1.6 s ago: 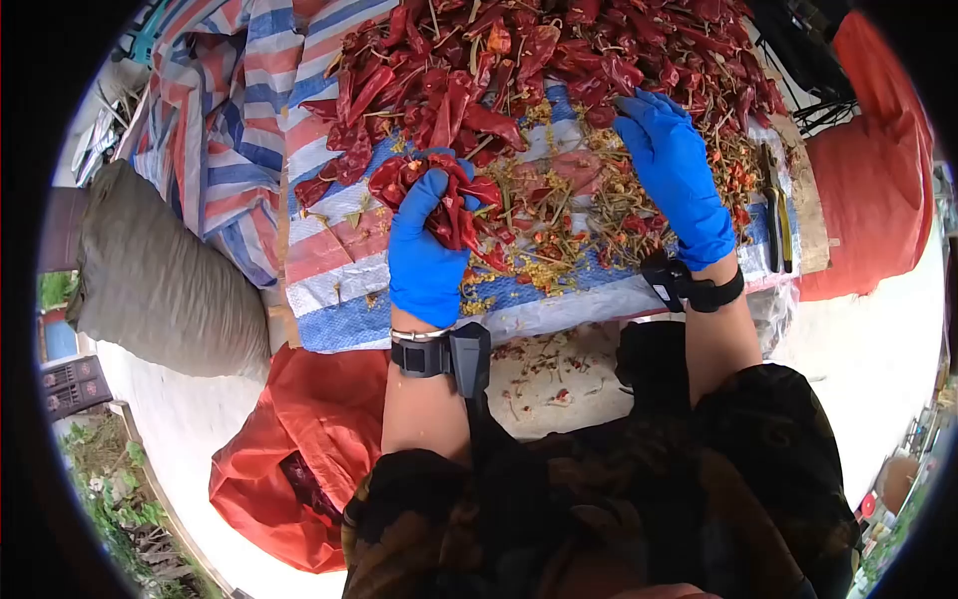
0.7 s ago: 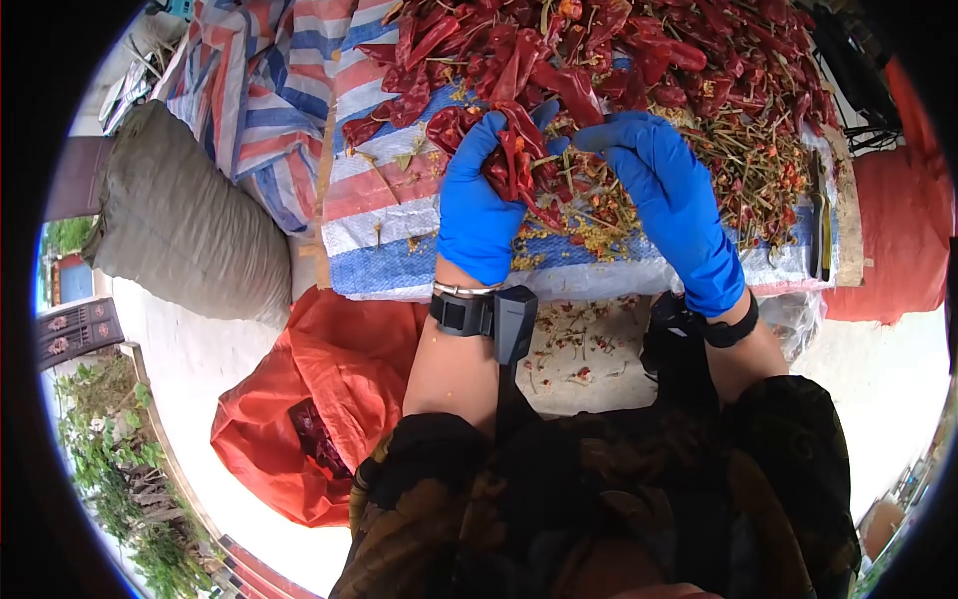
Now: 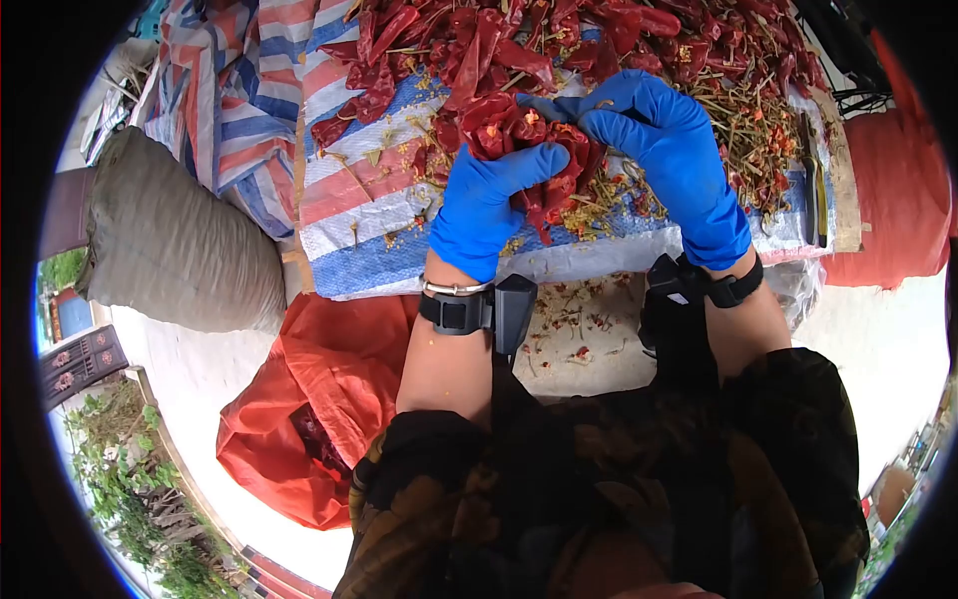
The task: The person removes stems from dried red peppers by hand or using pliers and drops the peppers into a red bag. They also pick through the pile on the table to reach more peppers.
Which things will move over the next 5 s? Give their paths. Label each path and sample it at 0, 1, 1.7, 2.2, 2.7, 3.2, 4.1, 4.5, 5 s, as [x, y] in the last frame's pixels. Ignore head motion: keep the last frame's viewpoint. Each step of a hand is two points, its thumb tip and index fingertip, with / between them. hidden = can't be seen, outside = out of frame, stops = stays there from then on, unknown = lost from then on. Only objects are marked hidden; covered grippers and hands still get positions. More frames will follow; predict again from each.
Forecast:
bunch of dried red peppers: [521, 147] [546, 146] [473, 130] [506, 130] [500, 136] [521, 145] [534, 143] [500, 135] [487, 129]
dried red pepper: [563, 135] [583, 130] hidden hidden hidden hidden hidden hidden hidden
dried red pepper: hidden hidden [646, 72] [589, 91] [548, 111] [556, 119] [573, 126] hidden hidden
left hand: [560, 158]/[547, 107] [592, 160]/[576, 124] [440, 112]/[466, 86] [507, 117]/[517, 97] [527, 138]/[516, 112] [569, 151]/[552, 103] [581, 148]/[554, 118] [529, 129]/[513, 106] [497, 118]/[502, 94]
right hand: [589, 124]/[582, 108] [627, 92]/[610, 93] [659, 89]/[647, 48] [617, 108]/[594, 62] [585, 123]/[579, 94] [596, 123]/[595, 106] [622, 108]/[614, 104] [676, 58]/[667, 41] [615, 87]/[606, 61]

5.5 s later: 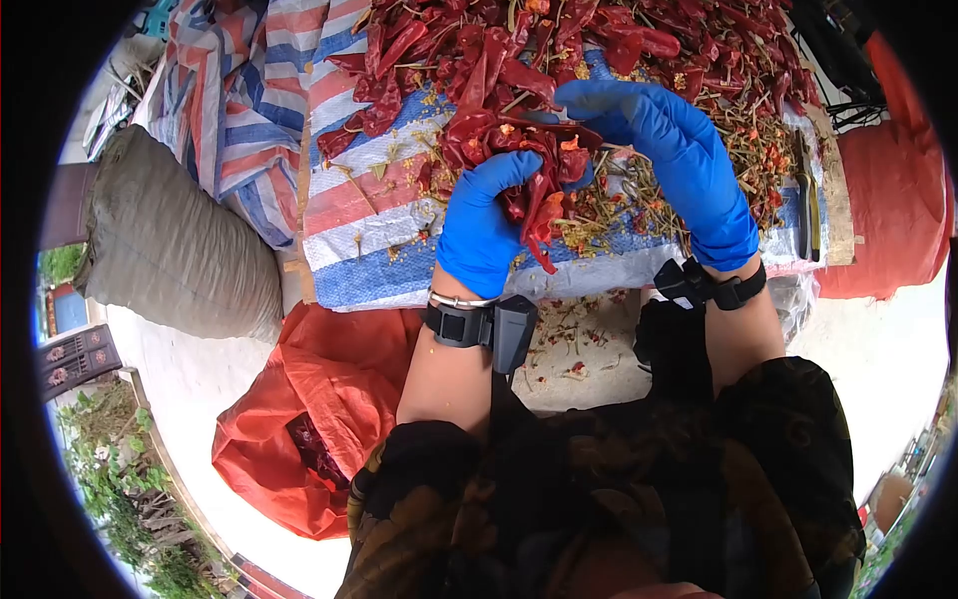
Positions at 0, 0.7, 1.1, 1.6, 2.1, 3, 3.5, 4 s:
bunch of dried red peppers: [518, 157] [466, 165] [470, 202] [463, 235] [437, 316] [325, 537] [329, 486] hidden
dried red pepper: [575, 138] [480, 129] hidden hidden hidden hidden hidden hidden
small dried red pepper: hidden hidden hidden hidden hidden outside [514, 598] outside
left hand: [520, 160]/[537, 134] [420, 159]/[468, 119] [416, 177]/[457, 136] [416, 199]/[441, 180] [384, 339]/[429, 284] [347, 551]/[310, 544] [301, 499]/[275, 486] outside
right hand: [635, 110]/[597, 88] [676, 87]/[645, 76] [606, 153]/[597, 102] [612, 190]/[592, 163] [619, 379]/[610, 346] outside outside/[544, 596] outside/[482, 595]

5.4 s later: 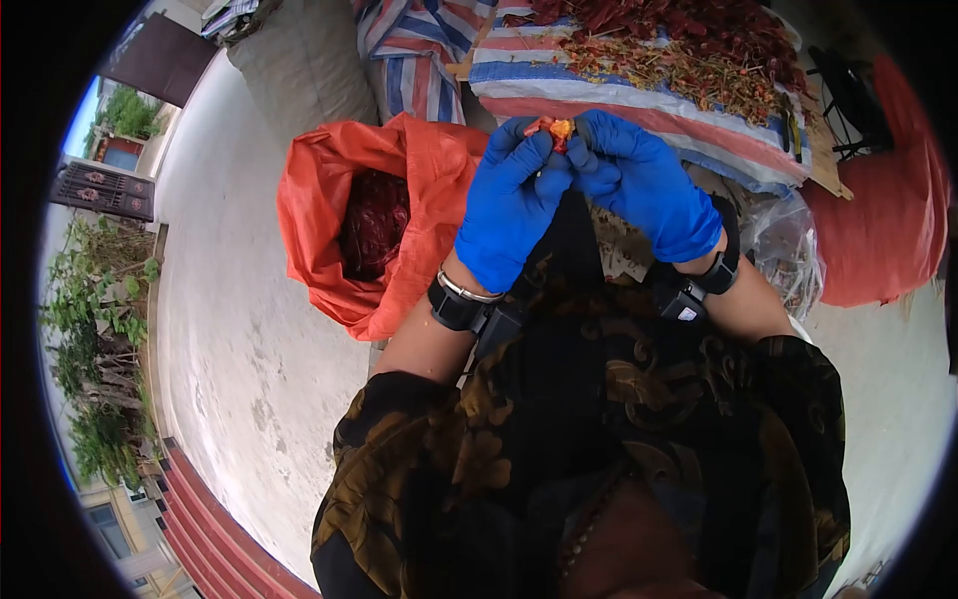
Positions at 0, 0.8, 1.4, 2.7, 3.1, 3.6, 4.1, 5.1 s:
small dried red pepper: [551, 130] [351, 132] hidden hidden hidden hidden hidden hidden
handful of pepper stems: [718, 82] [718, 82] [718, 82] [718, 82] [701, 64] [713, 69] [701, 69] [756, 35]
left hand: [534, 139]/[542, 119] [358, 139]/[356, 134] [502, 55]/[488, 37] [639, 26]/[645, 26] [648, 28]/[656, 33] [656, 39]/[662, 43] [657, 43]/[662, 45] [616, 31]/[622, 31]
right hand: [597, 128]/[579, 135] [724, 69]/[706, 66] [740, 58]/[731, 58] [723, 69]/[745, 49] [690, 80]/[712, 51] [700, 77]/[714, 58] [703, 79]/[709, 58] [788, 68]/[776, 63]

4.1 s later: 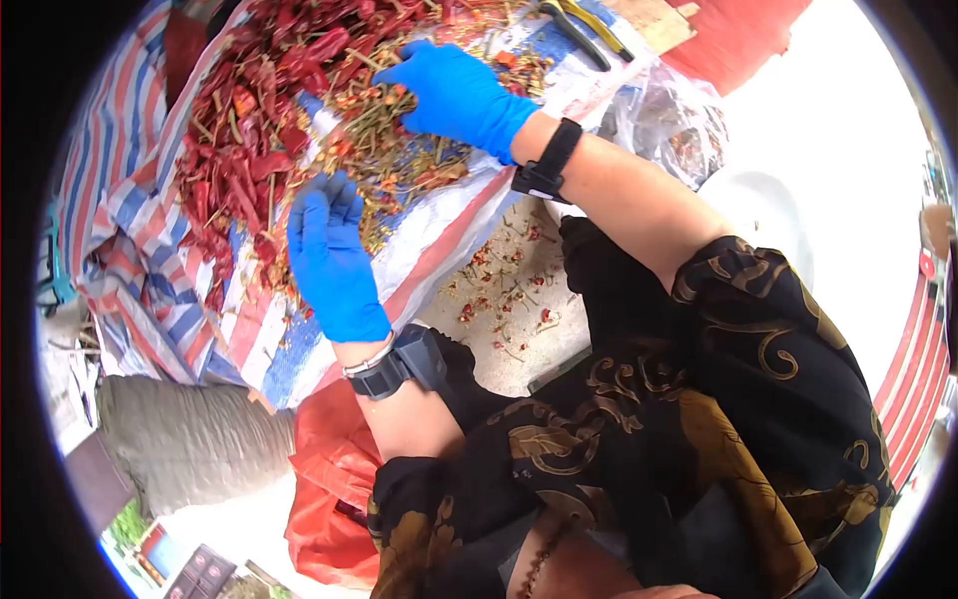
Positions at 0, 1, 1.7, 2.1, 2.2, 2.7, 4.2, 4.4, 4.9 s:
handful of pepper stems: [392, 112] [387, 47] [688, 381] stops
handful of pepper stems and scraps: hidden [402, 139] [402, 139] [402, 139] [402, 139] [321, 228] [659, 98] [765, 184] [708, 289]
left hand: [310, 201]/[318, 179] [267, 272]/[269, 255] [255, 294]/[257, 274] [230, 323]/[229, 314] [227, 326]/[226, 319] [223, 332]/[222, 326] [227, 314]/[227, 306] [231, 312]/[232, 304] [236, 301]/[236, 296]
right hand: [410, 114]/[382, 76] outside [786, 228]/[799, 204] [533, 160]/[499, 74] [493, 170]/[447, 84] [365, 264]/[284, 206] [683, 59]/[661, 33] [762, 157]/[755, 142] [746, 158]/[754, 155]

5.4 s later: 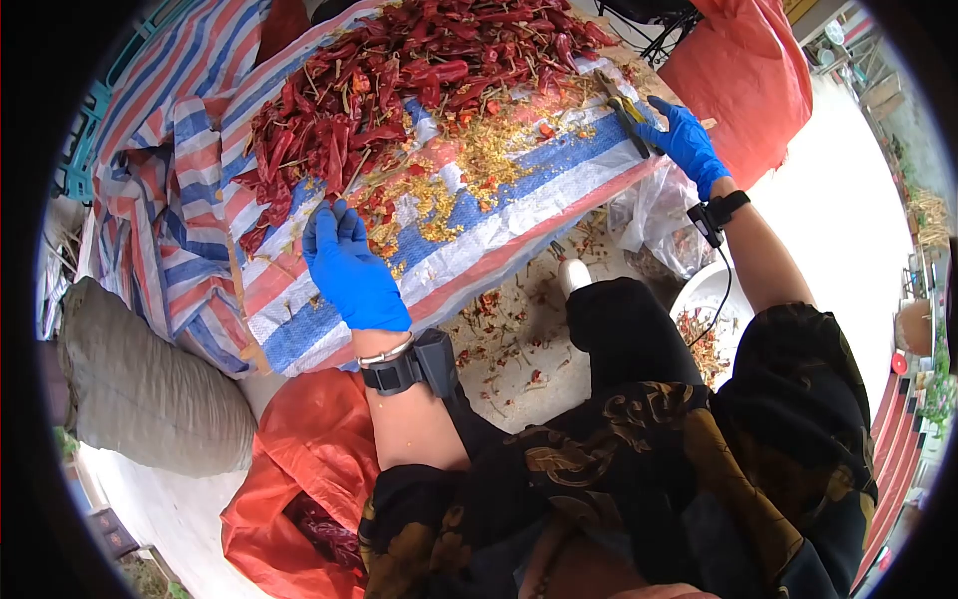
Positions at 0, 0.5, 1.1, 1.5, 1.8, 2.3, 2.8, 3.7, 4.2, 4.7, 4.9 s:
small red pepper scrap: hidden hidden hidden [562, 92] [616, 80] [744, 270] hidden hidden hidden hidden hidden
handful of dried red peppers: hidden [300, 145] [300, 145] [300, 145] [300, 145] [300, 145] [300, 145] [277, 169] [366, 173] [363, 156] [363, 156]
dried red pepper: hidden hidden hidden hidden hidden hidden hidden hidden hidden [388, 200] [400, 161]
left hand: [321, 216]/[323, 212] [316, 220]/[315, 214] [324, 212]/[325, 206] [327, 210]/[328, 202] [324, 211]/[326, 204] [325, 216]/[325, 207] [311, 223]/[310, 217] [297, 225]/[299, 219] [307, 205]/[308, 201] [347, 168]/[356, 156] [376, 156]/[373, 141]
right hand: [643, 126]/[654, 102] [634, 117]/[646, 96] [559, 100]/[575, 63] [570, 97]/[575, 86] [624, 93]/[622, 88] [746, 275]/[748, 271] [586, 141]/[569, 115] [288, 192]/[272, 159] [365, 134]/[337, 118] [421, 183]/[357, 168] [430, 159]/[395, 138]

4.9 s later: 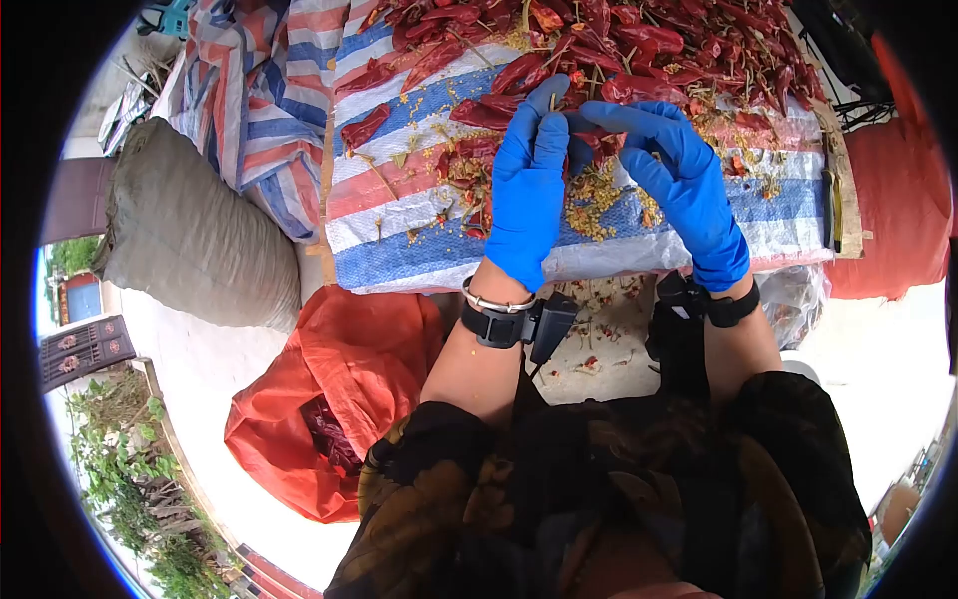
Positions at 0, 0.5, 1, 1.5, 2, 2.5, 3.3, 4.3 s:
yellow and black pliers: [832, 202] [832, 202] [832, 202] [832, 202] [832, 202] [832, 202] [832, 202] [834, 173]
dried red pepper: [593, 141] [630, 149] [626, 141] [558, 137] [550, 132] [612, 166] [549, 149] [543, 151]
dried red pepper: hidden [651, 95] [651, 95] [643, 96] [596, 112] [639, 160] [579, 128] [572, 130]
left hand: [565, 119]/[563, 93] [644, 170]/[626, 145] [647, 158]/[625, 145] [585, 135]/[567, 126] [592, 127]/[583, 122] [630, 173]/[619, 143] [599, 137]/[586, 114] [599, 140]/[597, 122]
right hand: [630, 159]/[602, 115] [648, 133]/[639, 129] [661, 129]/[652, 128] [649, 136]/[670, 120] [624, 132]/[621, 126] [637, 138]/[633, 135] [620, 208]/[615, 180] [832, 191]/[842, 187]

